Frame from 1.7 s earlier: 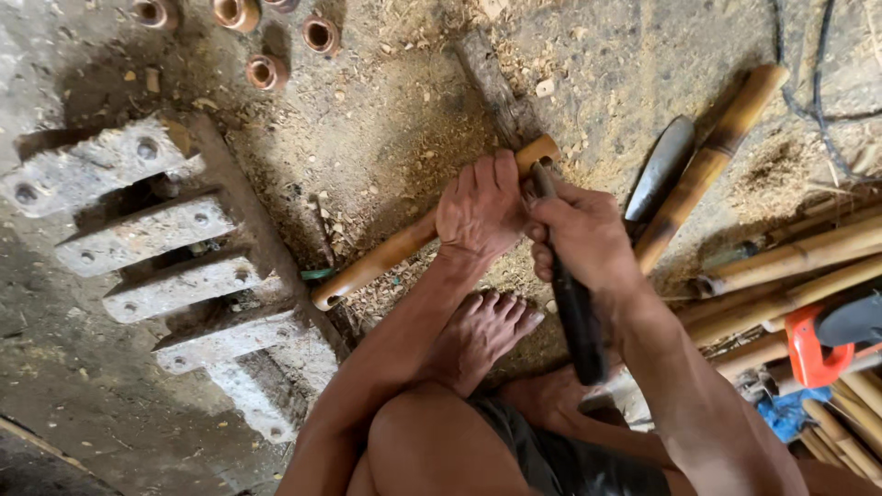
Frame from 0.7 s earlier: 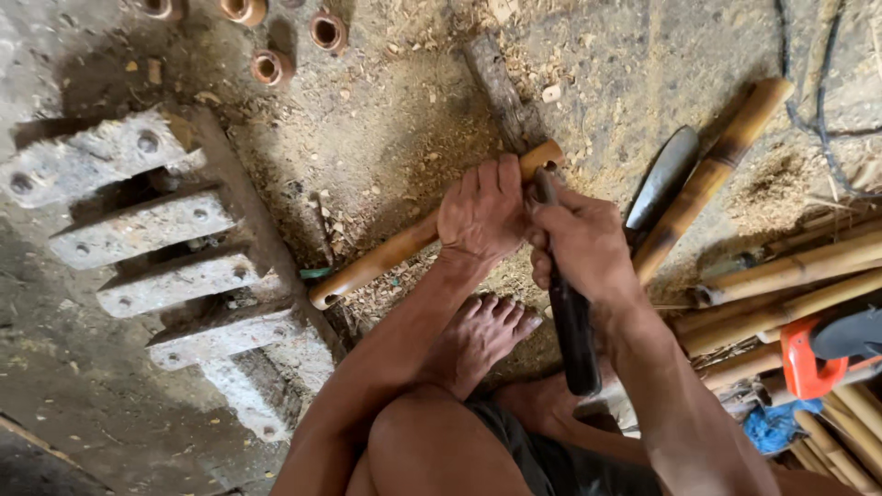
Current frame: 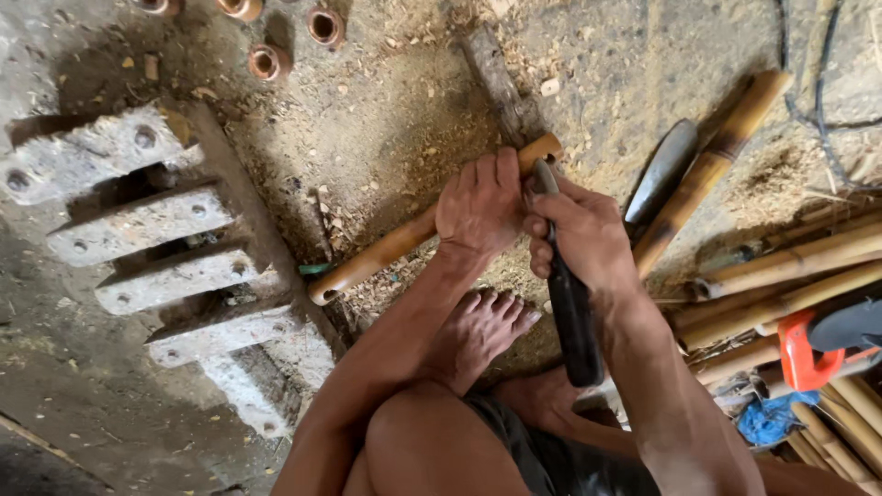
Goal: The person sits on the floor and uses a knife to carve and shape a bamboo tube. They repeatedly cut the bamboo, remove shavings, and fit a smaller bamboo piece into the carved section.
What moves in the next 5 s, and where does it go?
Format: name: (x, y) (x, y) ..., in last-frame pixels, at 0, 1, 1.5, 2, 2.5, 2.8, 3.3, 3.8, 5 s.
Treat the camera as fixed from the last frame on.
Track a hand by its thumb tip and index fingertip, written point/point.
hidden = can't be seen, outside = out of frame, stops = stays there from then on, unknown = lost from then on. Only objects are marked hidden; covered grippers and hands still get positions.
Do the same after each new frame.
black-handled carving knife: (565, 273) (559, 284) (567, 271) (622, 241) (653, 235) (667, 223) (668, 215) (654, 230) (620, 237)
left hand: (522, 180)/(504, 160) (512, 178)/(504, 163) (516, 172)/(506, 162) (556, 181)/(507, 177) (568, 184)/(511, 180) (570, 182)/(513, 180) (564, 184)/(510, 181) (558, 179)/(508, 181) (552, 180)/(504, 174)
right hand: (539, 201)/(524, 193) (541, 207)/(525, 201) (542, 204)/(527, 204) (557, 205)/(550, 209) (569, 186)/(579, 201) (583, 194)/(591, 196) (587, 190)/(599, 205) (580, 197)/(585, 207) (581, 190)/(570, 194)

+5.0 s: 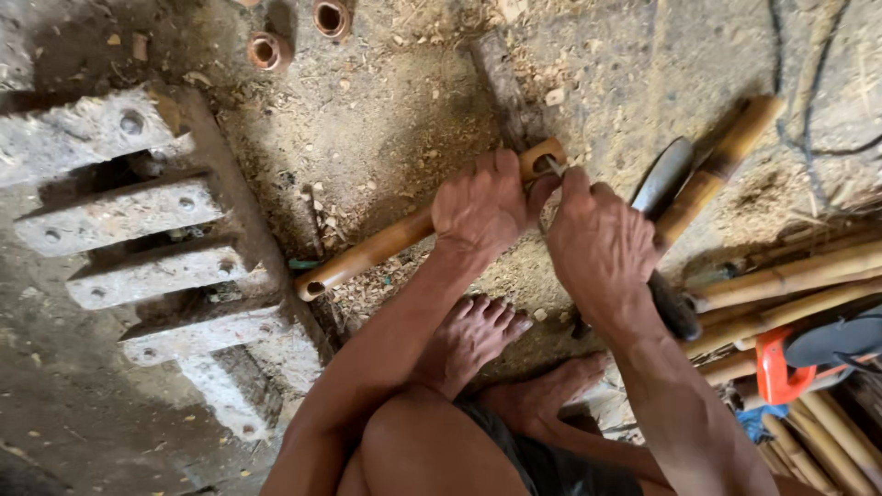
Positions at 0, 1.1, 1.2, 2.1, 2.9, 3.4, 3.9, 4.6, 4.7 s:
black-handled carving knife: (622, 248) (651, 233) (635, 244) (609, 257) (567, 273) (577, 277) (609, 265) (642, 256) (643, 254)
left hand: (554, 186)/(506, 177) (556, 180)/(511, 181) (556, 181)/(506, 178) (535, 182)/(508, 178) (521, 179)/(504, 165) (527, 174)/(506, 171) (549, 176)/(509, 172) stops
right hand: (586, 198)/(573, 202) (573, 202)/(581, 208) (572, 197)/(578, 213) (556, 214)/(557, 225) (540, 198)/(534, 239) (539, 207)/(535, 236) (563, 207)/(566, 239) (566, 200)/(592, 232) (570, 190)/(593, 220)

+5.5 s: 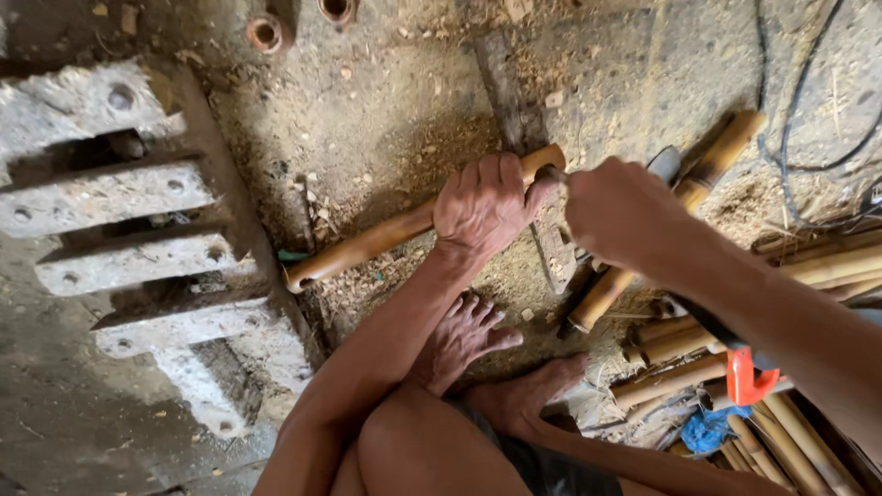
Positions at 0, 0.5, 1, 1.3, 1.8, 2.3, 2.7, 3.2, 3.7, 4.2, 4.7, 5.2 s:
bamboo tube with carved holes: (426, 218) (425, 217) (424, 217) (434, 217) (434, 210) (436, 213) (431, 215) (432, 217) (437, 214) (434, 218) (612, 161) (675, 193)
black-handled carving knife: (645, 259) (647, 254) (585, 277) (574, 277) (596, 267) (556, 279) (570, 292) (567, 287) (595, 278) (639, 252) (681, 304) (760, 355)
left hand: (557, 181)/(507, 175) (552, 179)/(507, 177) (541, 180)/(508, 173) (523, 183)/(510, 177) (534, 194)/(505, 179) (524, 201)/(508, 176) (522, 196)/(509, 166) (511, 204)/(511, 162) (523, 195)/(513, 164) (529, 195)/(507, 172) (668, 176)/(634, 113) (789, 270)/(719, 127)
right hand: (565, 232)/(578, 236) (563, 203)/(577, 219) (544, 208)/(547, 240) (548, 192)/(540, 220) (569, 224)/(564, 195) (548, 212)/(531, 236) (540, 222)/(536, 245) (548, 215)/(537, 243) (562, 218)/(557, 236) (588, 218)/(589, 198) (672, 251)/(682, 160) (735, 280)/(687, 211)

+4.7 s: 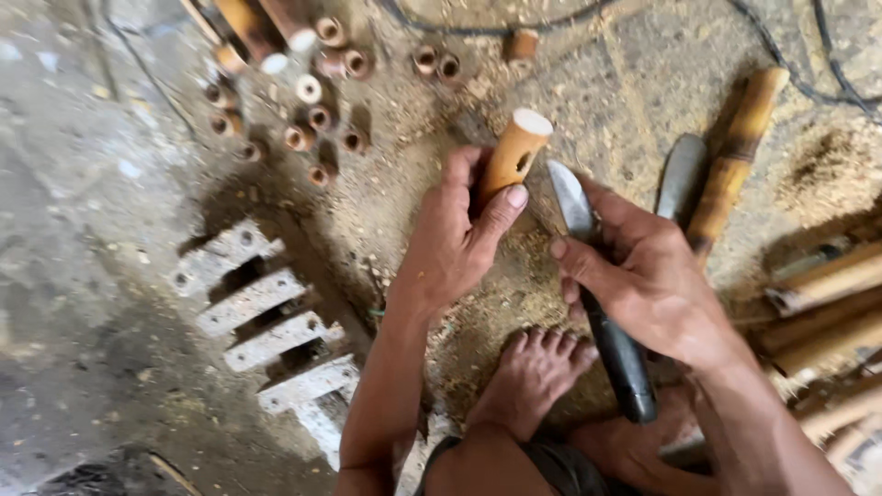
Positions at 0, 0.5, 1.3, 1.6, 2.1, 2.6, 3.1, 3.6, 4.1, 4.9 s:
bamboo tube with carved holes: (485, 200) (485, 211) (482, 217) (496, 215) (480, 210) (482, 217) (489, 224) (476, 236) (476, 228) (495, 212)
black-handled carving knife: (601, 289) (635, 311) (707, 323) (708, 302) (658, 292) (652, 279) (682, 254) (624, 249) (638, 272) (656, 248)
left hand: (518, 197)/(497, 164) (560, 237)/(525, 158) (556, 231)/(508, 186) (561, 214)/(519, 183) (552, 225)/(511, 185) (550, 214)/(512, 188) (550, 199)/(517, 178) (522, 187)/(495, 177) (541, 198)/(531, 189) (553, 180)/(523, 172)
right hand: (561, 248)/(561, 178) (574, 255)/(534, 216) (578, 256)/(544, 233) (581, 244)/(548, 222) (566, 226)/(544, 198) (563, 231)/(540, 221) (596, 216)/(562, 193) (572, 188)/(561, 142) (550, 215)/(522, 187) (575, 201)/(556, 179)

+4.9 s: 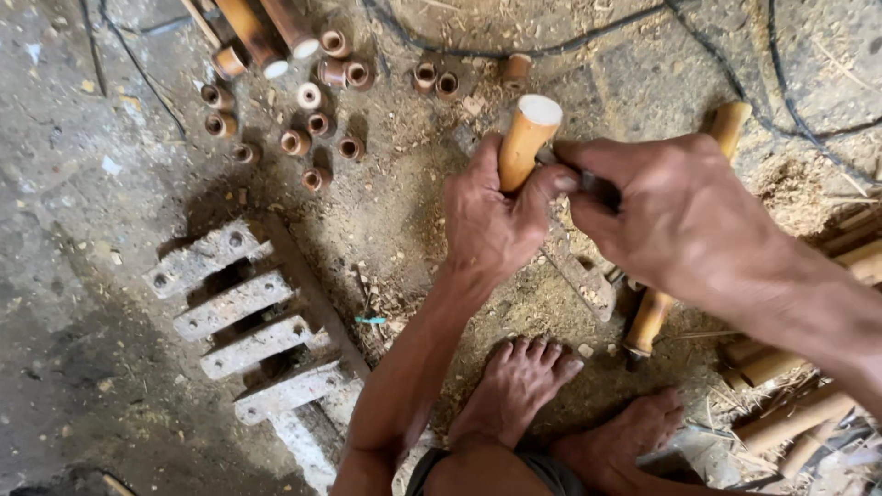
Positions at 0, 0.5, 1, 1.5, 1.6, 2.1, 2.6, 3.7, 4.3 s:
bamboo tube with carved holes: (502, 204) (471, 199) (499, 191) (504, 195) (493, 193) (504, 196) (497, 201) (435, 247) (434, 246)
black-handled carving knife: (659, 241) (643, 214) (674, 229) (687, 204) (656, 200) (664, 209) (670, 227) (621, 244) (574, 280)
left hand: (564, 172)/(529, 166) (536, 160)/(502, 156) (569, 168)/(538, 149) (559, 151)/(532, 147) (554, 164)/(535, 152) (571, 161)/(550, 142) (568, 205)/(533, 186) (541, 215)/(490, 219) (524, 209)/(493, 217)
right hand: (583, 194)/(563, 173) (598, 163)/(579, 126) (587, 187)/(561, 172) (584, 152)/(574, 93) (585, 147)/(577, 96) (585, 164)/(581, 136) (620, 185)/(630, 212) (561, 226)/(555, 220) (535, 245)/(527, 254)

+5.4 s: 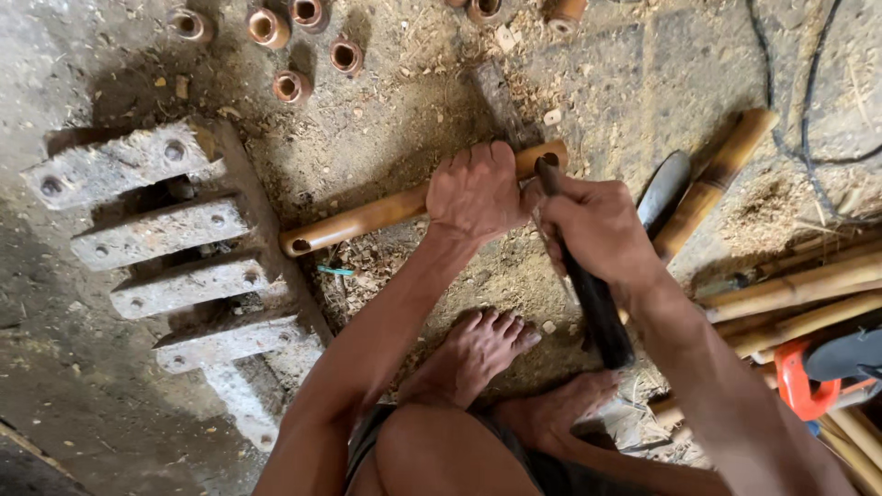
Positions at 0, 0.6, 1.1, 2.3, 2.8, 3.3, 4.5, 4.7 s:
black-handled carving knife: (583, 265) (576, 267) (580, 275) (572, 266) (581, 268) (544, 264) stops
left hand: (540, 182)/(499, 181) (534, 178)/(496, 177) (538, 183)/(499, 179) (551, 183)/(496, 186) (543, 193)/(496, 177) (515, 178)/(498, 174) stops
right hand: (544, 206)/(529, 202) (542, 204)/(530, 206) (547, 214)/(531, 225) (534, 215)/(525, 208) (543, 222)/(531, 233) (527, 208)/(510, 208) (523, 201)/(513, 206) (527, 194)/(521, 192)

